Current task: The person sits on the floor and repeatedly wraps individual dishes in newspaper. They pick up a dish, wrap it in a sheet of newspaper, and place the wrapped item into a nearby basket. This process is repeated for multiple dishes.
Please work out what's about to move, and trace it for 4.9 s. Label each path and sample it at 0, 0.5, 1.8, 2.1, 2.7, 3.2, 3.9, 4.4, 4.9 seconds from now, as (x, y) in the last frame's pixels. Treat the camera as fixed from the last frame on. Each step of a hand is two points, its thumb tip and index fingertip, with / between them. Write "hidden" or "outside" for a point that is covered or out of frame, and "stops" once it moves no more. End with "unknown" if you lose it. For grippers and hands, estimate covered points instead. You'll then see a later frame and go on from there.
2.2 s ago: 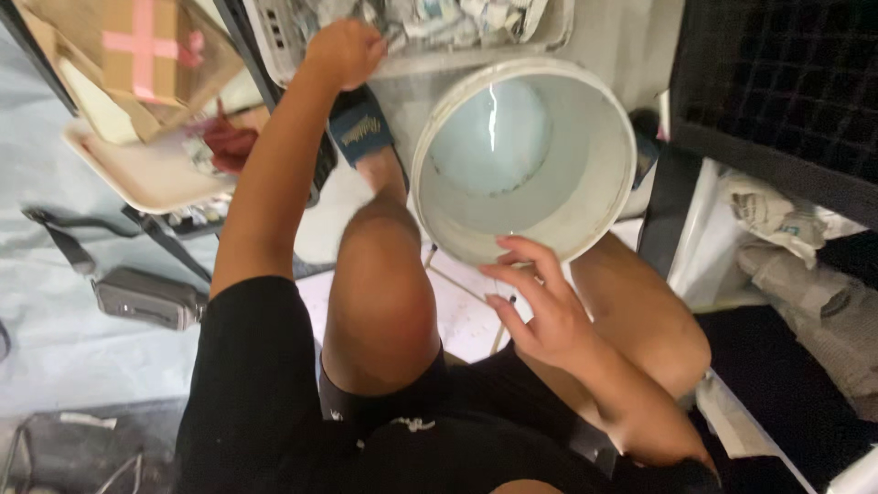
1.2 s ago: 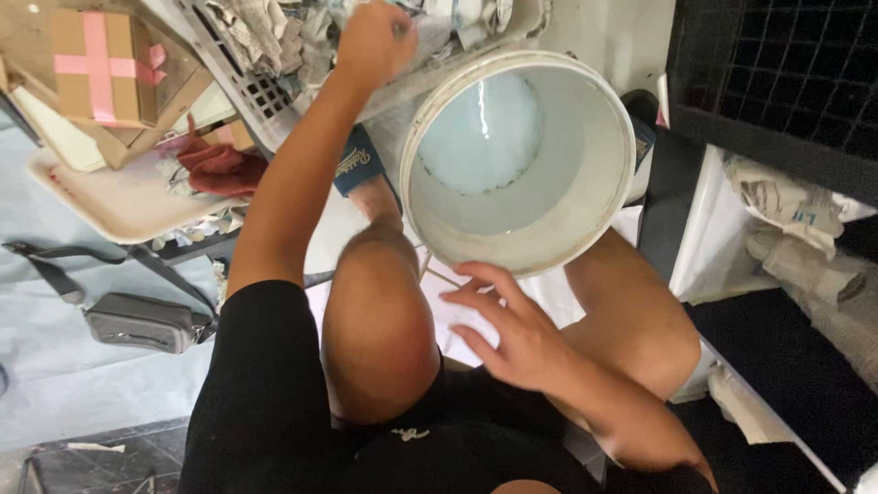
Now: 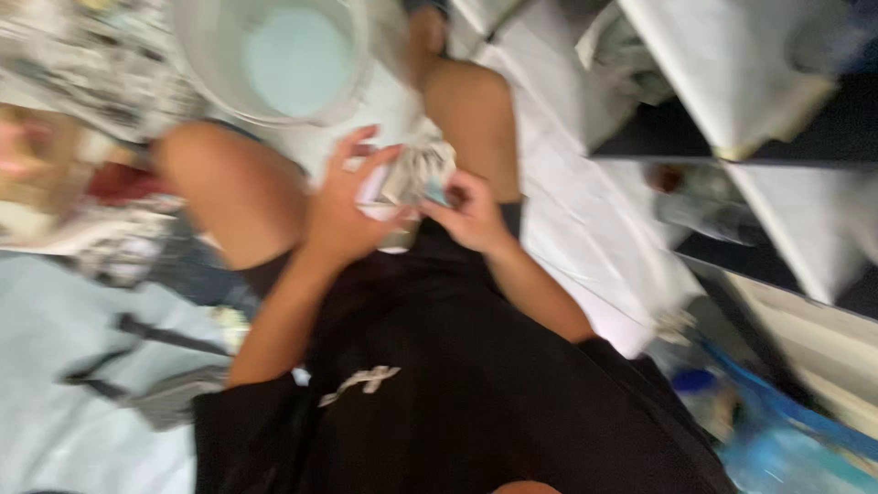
newspaper sheet with blue panel: (418, 172) (365, 171) (406, 160) (404, 172) (421, 194) (446, 230) (477, 205) (478, 209) (464, 227)
left hand: (399, 203)/(388, 158) (305, 186)/(291, 178) (370, 214)/(315, 156) (403, 223)/(363, 185) (377, 102)/(370, 86) (477, 192)/(475, 177) (502, 160)/(513, 117) (490, 168)/(528, 132) (472, 188)/(502, 136)
right hand: (424, 201)/(432, 191) (406, 197)/(409, 190) (464, 149)/(462, 144) (450, 170)/(453, 167) (496, 193)/(499, 185) (501, 220)/(509, 202) (563, 2)/(595, 2) outside (536, 100)/(569, 70)

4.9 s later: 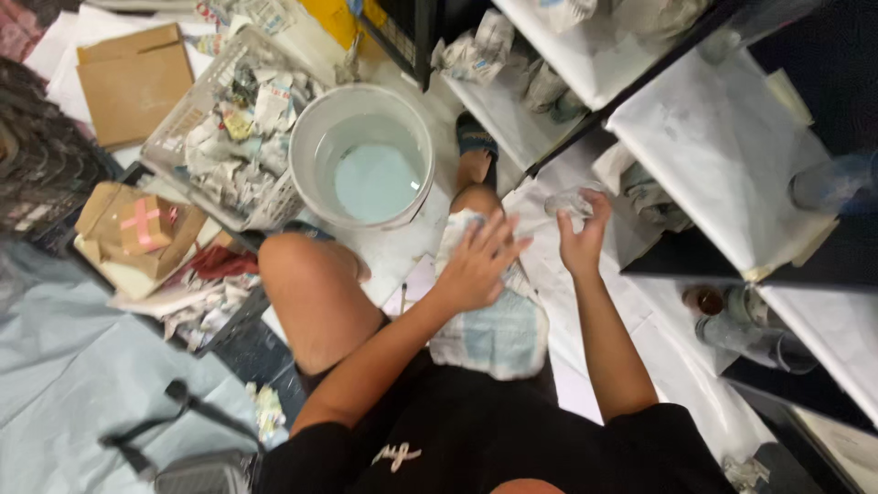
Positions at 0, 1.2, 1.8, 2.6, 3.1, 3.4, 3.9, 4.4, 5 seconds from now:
newspaper sheet with blue panel: (487, 309) (459, 276) (453, 283) (456, 295) (473, 296) (466, 292) (461, 294) (459, 293) (450, 300)
clear drinking glass: (569, 207) (500, 299) (492, 283) (468, 230) (476, 229) (470, 236) (463, 240) (461, 244) (462, 254)
left hand: (499, 276)/(527, 235) (452, 245)/(447, 236) (424, 262)/(430, 250) (422, 237)/(425, 234) (439, 241)/(440, 234) (422, 226)/(422, 225) (456, 251)/(444, 215) (447, 268)/(442, 234) (437, 267)/(442, 238)
right hand: (564, 211)/(593, 190) (518, 297)/(498, 269) (497, 279)/(493, 259) (467, 235)/(495, 201) (477, 248)/(505, 208) (476, 257)/(485, 212) (467, 262)/(470, 223) (478, 274)/(488, 199) (479, 277)/(503, 219)

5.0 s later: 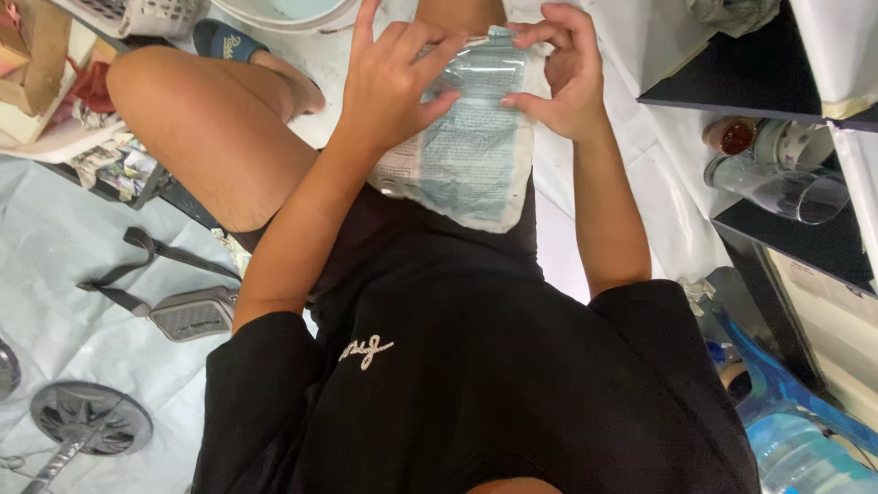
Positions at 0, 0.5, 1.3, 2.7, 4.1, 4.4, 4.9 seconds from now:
newspaper sheet with blue panel: (464, 140) (451, 153) (488, 166) (512, 111) (497, 149) (489, 152) (481, 151)
clear drinking glass: (480, 71) (467, 106) (498, 129) (508, 100) (497, 149) (489, 152) (481, 151)
left hand: (444, 94)/(454, 45) (452, 125)/(451, 104) (476, 143)/(483, 106) (490, 126)/(507, 87) (484, 179)/(490, 124) (478, 181)/(485, 124) (483, 169)/(480, 122)
right hand: (501, 107)/(545, 10) (500, 133)/(509, 102) (507, 141)/(518, 111) (522, 128)/(532, 87) (537, 162)/(547, 146) (538, 167)/(529, 158) (492, 177)/(493, 126)

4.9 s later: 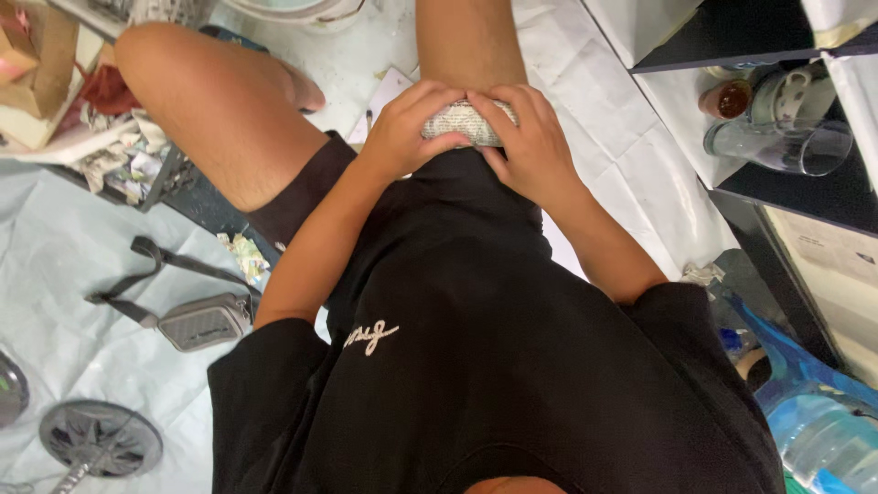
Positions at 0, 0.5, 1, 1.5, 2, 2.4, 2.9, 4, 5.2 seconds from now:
newspaper sheet with blue panel: (466, 122) (557, 71) outside outside hidden hidden hidden hidden hidden
clear drinking glass: (466, 122) (557, 71) outside outside hidden hidden hidden hidden hidden
newspaper sheet with blue headline: hidden hidden hidden hidden hidden hidden hidden (43, 15) (498, 163)
left hand: (470, 140)/(463, 93) (560, 67)/(579, 13) (559, 34)/outside (547, 36)/(570, 10) (507, 51)/(521, 37) (181, 85)/(175, 62) (13, 58)/outside (36, 9)/(21, 3) (494, 205)/(510, 145)
right hand: (480, 150)/(475, 94) (521, 90)/(556, 45) outside outside outside (262, 29)/outside outside (64, 21)/outside (493, 169)/(496, 151)

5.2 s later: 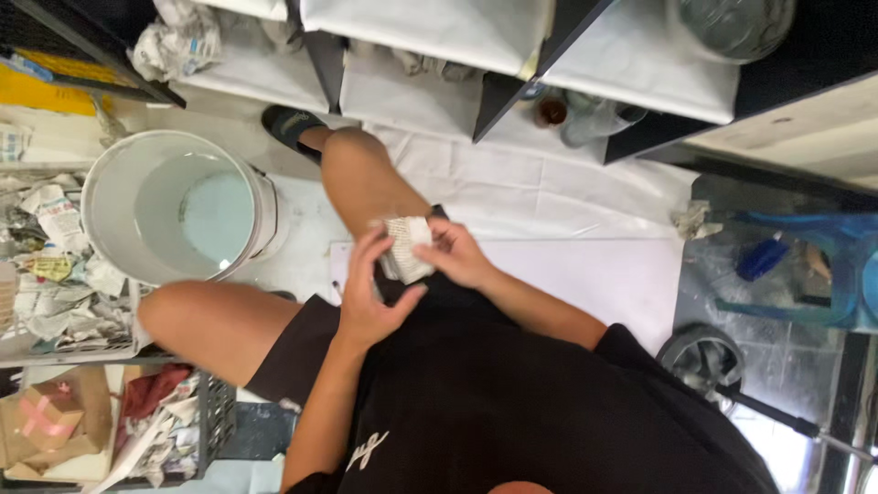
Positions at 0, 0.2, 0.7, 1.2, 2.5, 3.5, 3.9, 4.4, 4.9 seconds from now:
newspaper sheet with blue headline: (406, 248) (409, 261) (367, 246) (375, 247) (371, 213) (397, 218) (379, 222) (411, 247) (408, 227)
left hand: (412, 278)/(382, 239) (407, 282)/(402, 252) (360, 257)/(373, 261) (331, 248)/(341, 237) (302, 237)/(297, 231) (400, 228)/(399, 220) (327, 173)/(315, 171) (416, 236)/(405, 180) (437, 231)/(414, 183)
right hand: (418, 251)/(414, 239) (412, 259)/(405, 254) (388, 278)/(366, 245) (407, 215)/(403, 217) (478, 177)/(470, 177) (408, 231)/(405, 169) (440, 236)/(433, 219) (448, 255)/(463, 201) outside

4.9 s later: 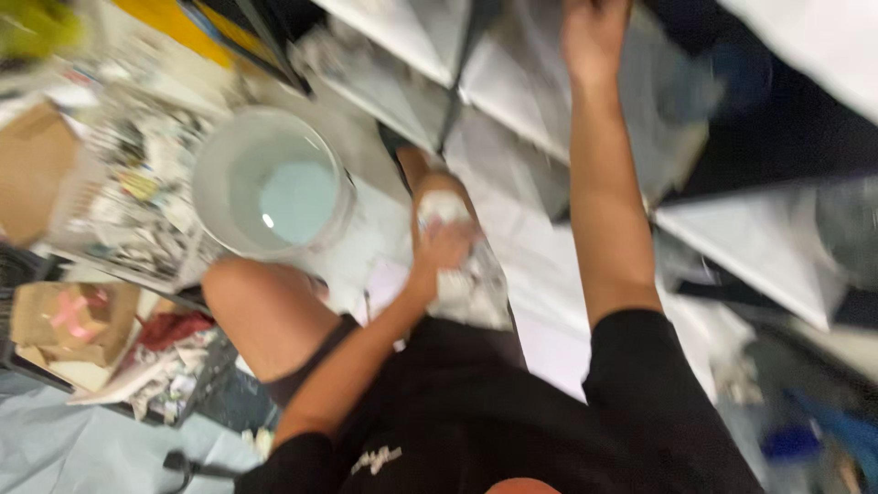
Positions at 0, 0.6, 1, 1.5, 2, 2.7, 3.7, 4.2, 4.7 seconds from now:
newspaper sheet with blue headline: (460, 268) (458, 280) (465, 278) (463, 268) (471, 282) (464, 288) (469, 280) (479, 276) (471, 281)
clear glass with red sticker: hidden (613, 13) (528, 232) (512, 278) (500, 234) (481, 240) (464, 245) (479, 232) (473, 247)
left hand: (484, 281)/(481, 231) (470, 268)/(477, 252) (480, 252)/(494, 229) (482, 256)/(443, 217) (467, 338)/(494, 316) (452, 292)/(453, 264) (459, 272)/(457, 222) (474, 256)/(473, 214) (464, 268)/(450, 216)
right hand: outside (572, 43)/outside (546, 250)/(544, 197) (505, 297)/(538, 262) (501, 243)/(542, 193) (478, 257)/(505, 222) (490, 222)/(487, 225) (515, 214)/(509, 190) (489, 262)/(500, 213)

